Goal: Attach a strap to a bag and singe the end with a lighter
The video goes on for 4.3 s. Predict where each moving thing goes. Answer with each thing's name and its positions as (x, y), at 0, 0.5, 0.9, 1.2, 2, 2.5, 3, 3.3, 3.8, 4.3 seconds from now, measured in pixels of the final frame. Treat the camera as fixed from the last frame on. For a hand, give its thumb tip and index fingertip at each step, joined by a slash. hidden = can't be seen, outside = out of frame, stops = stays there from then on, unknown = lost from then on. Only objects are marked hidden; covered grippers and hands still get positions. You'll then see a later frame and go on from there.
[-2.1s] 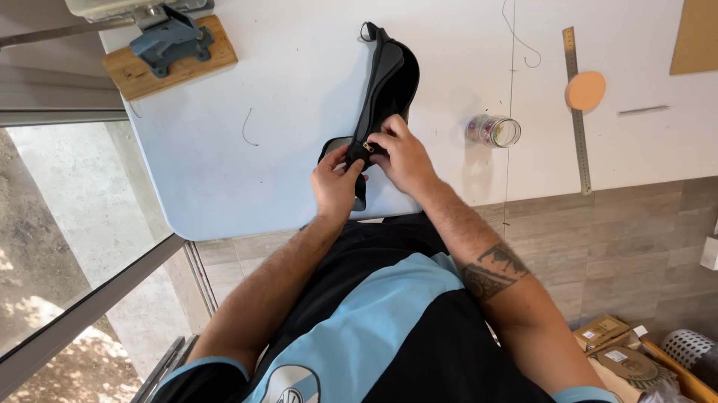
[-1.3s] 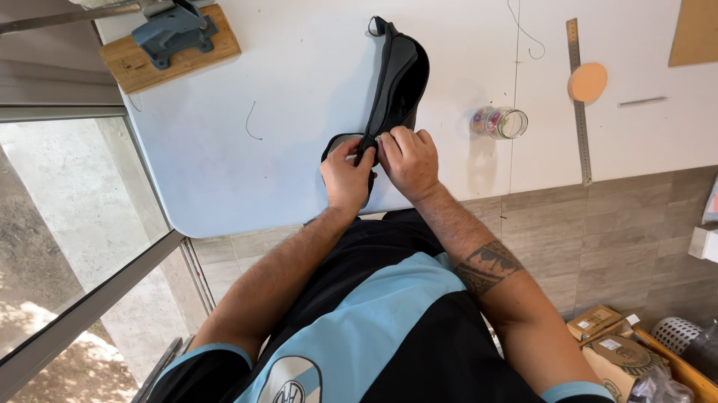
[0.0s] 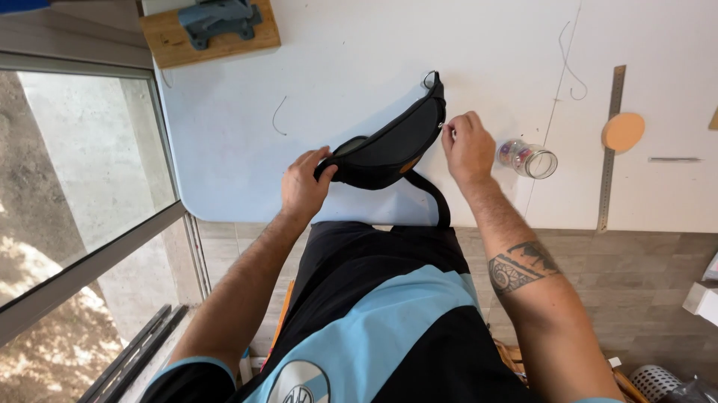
black waist bag with long strap: (390, 146) (401, 147) (404, 146) (407, 139) (324, 45) (267, 107) (322, 94) (356, 167) (434, 201) (457, 160)
left hand: (335, 164)/(327, 147) (407, 161)/(401, 144) (385, 177)/(361, 138) (385, 163)/(375, 125) (237, 103)/(255, 85) (223, 148)/(216, 75) (257, 199)/(230, 131) (321, 200)/(313, 139) (441, 181)/(444, 131) (379, 129)/(387, 83)
right hand: (444, 127)/(451, 127) (434, 107)/(441, 107) (437, 159)/(450, 151) (432, 212)/(441, 196) (615, 259)/(609, 257) unknown

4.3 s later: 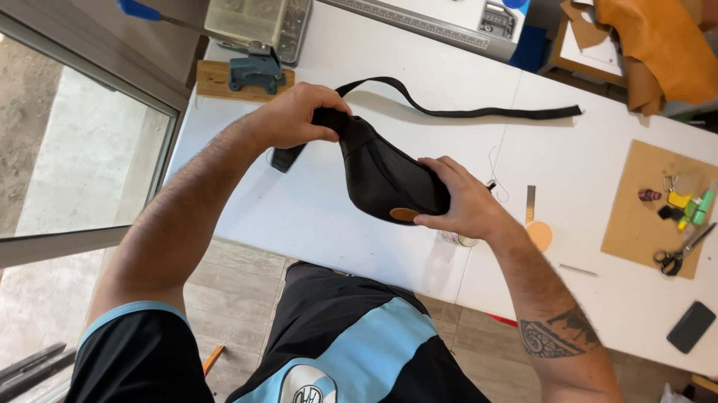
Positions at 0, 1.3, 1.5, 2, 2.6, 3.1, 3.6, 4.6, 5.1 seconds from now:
black waist bag with long strap: (390, 179) (451, 185) (408, 206) (369, 167) (342, 162) (359, 164) (337, 173) (342, 180) (347, 195)
left hand: (339, 140)/(351, 112) (251, 135)/(251, 144) (257, 98)/(262, 91) (358, 263)/(364, 227) (288, 153)/(280, 140) (307, 167)/(299, 151) (283, 151)/(280, 141) (305, 149)/(308, 146) (332, 156)/(338, 148)
right hand: (413, 224)/(420, 163) (457, 204)/(452, 200) (427, 224)/(433, 188) (391, 159)/(372, 168) (335, 190)/(345, 182) (317, 173)/(319, 175) (409, 189)/(412, 188) (349, 202)/(357, 195) (353, 197)/(348, 204)

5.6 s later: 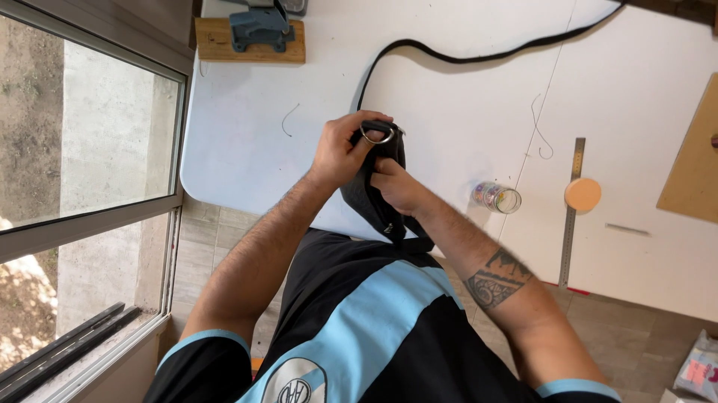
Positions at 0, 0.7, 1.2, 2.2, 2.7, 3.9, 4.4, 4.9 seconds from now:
black waist bag with long strap: (376, 185) (344, 165) (353, 166) (377, 145) (372, 160) (399, 189) (404, 184) (402, 172)
left hand: (382, 128)/(389, 120) (334, 81)/(331, 98) (358, 94)/(347, 111) (372, 210)/(373, 209) (364, 220)/(368, 219) (330, 182)/(332, 183) (335, 177)/(335, 183) (344, 195)/(355, 162)
right hand: (363, 174)/(358, 183) (386, 228)/(396, 202) (389, 222)/(389, 210) (384, 200)/(386, 198) (411, 124)/(414, 121) (469, 142)/(467, 150) (470, 135)/(470, 140) (423, 185)/(446, 174)

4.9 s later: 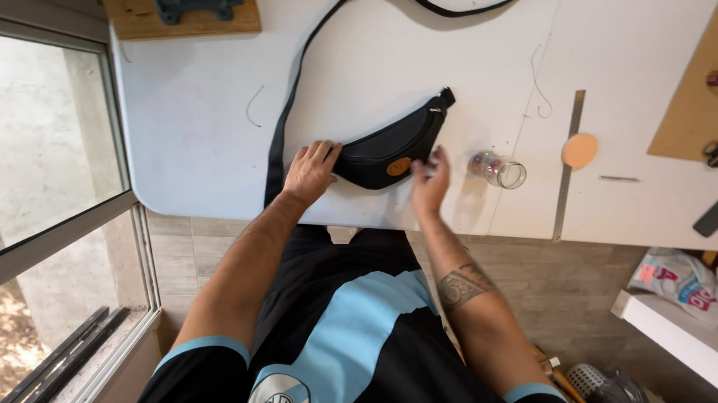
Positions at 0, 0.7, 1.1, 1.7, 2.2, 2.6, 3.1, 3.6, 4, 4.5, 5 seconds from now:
black waist bag with long strap: (393, 151) (401, 135) (421, 128) (435, 127) (416, 129) (416, 129) (413, 130) (406, 132) (392, 137) (379, 142) (400, 144)
left hand: (331, 182)/(339, 146) (350, 180)/(349, 164) (378, 180)/(372, 167) (394, 173)/(388, 169) (390, 180)/(385, 181) (383, 175)/(380, 181) (384, 191)/(380, 184) (383, 176)/(378, 165) (362, 182)/(358, 167) (347, 186)/(346, 166) (346, 178)/(349, 157)
right hand: (417, 163)/(441, 148) (439, 133)/(440, 143) (390, 178)/(388, 178) (393, 174)/(397, 177) (394, 184)/(401, 187) (397, 183)/(400, 193) (399, 185)/(404, 197) (431, 163)/(425, 175) (417, 150)/(413, 156) (417, 122)/(416, 126) (443, 104)/(441, 105)

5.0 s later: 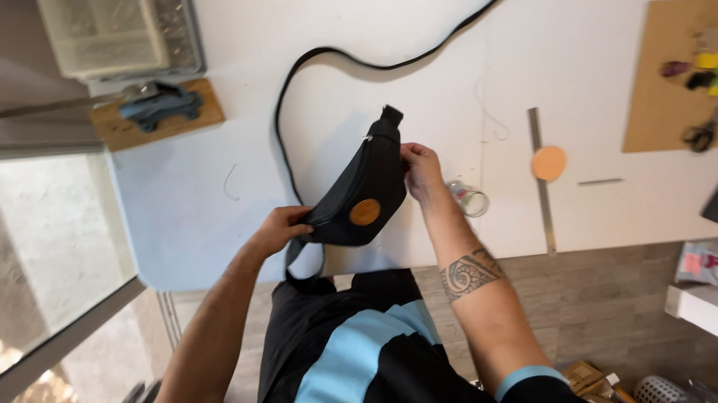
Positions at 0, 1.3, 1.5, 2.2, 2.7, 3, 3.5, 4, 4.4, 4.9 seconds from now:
black waist bag with long strap: (365, 190) (353, 196) (413, 152) (530, 73) (533, 67) (555, 96) hidden hidden hidden (488, 13)
left hand: (318, 232)/(318, 211) (323, 300)/(328, 298) (283, 305)/(273, 311) (278, 265)/(268, 276) (346, 154)/(327, 170) (382, 170)/(394, 143) (342, 371)/(353, 363) outside outside outside
right hand: (398, 146)/(396, 147) (404, 182)/(398, 164) (469, 118)/(461, 102) (587, 62)/(615, 38) (385, 324)/(382, 319) (347, 373)/(343, 362) outside outside outside outside/(424, 401)

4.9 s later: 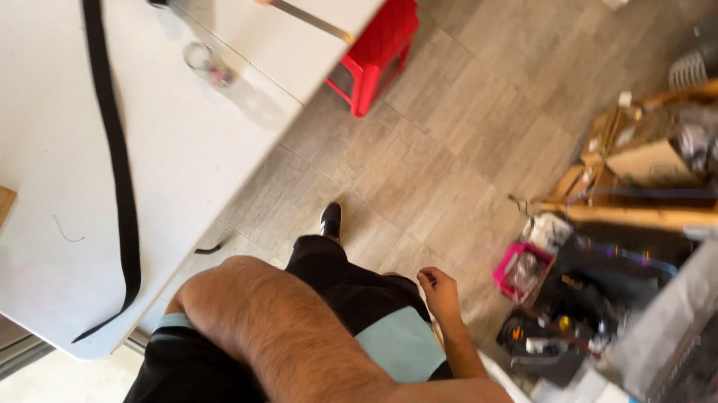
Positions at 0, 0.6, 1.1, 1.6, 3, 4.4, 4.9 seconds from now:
black waist bag with long strap: (159, 3) (159, 3) (159, 3) (159, 3) outside outside outside
small glass jar of colorful clips: (208, 65) (208, 65) (208, 65) (208, 65) (208, 65) outside outside
left hand: (402, 314)/(414, 308) outside/(393, 11) (207, 18)/(227, 31) unknown
right hand: (419, 274)/(421, 272) (420, 117)/(421, 116) outside outside outside outside outside

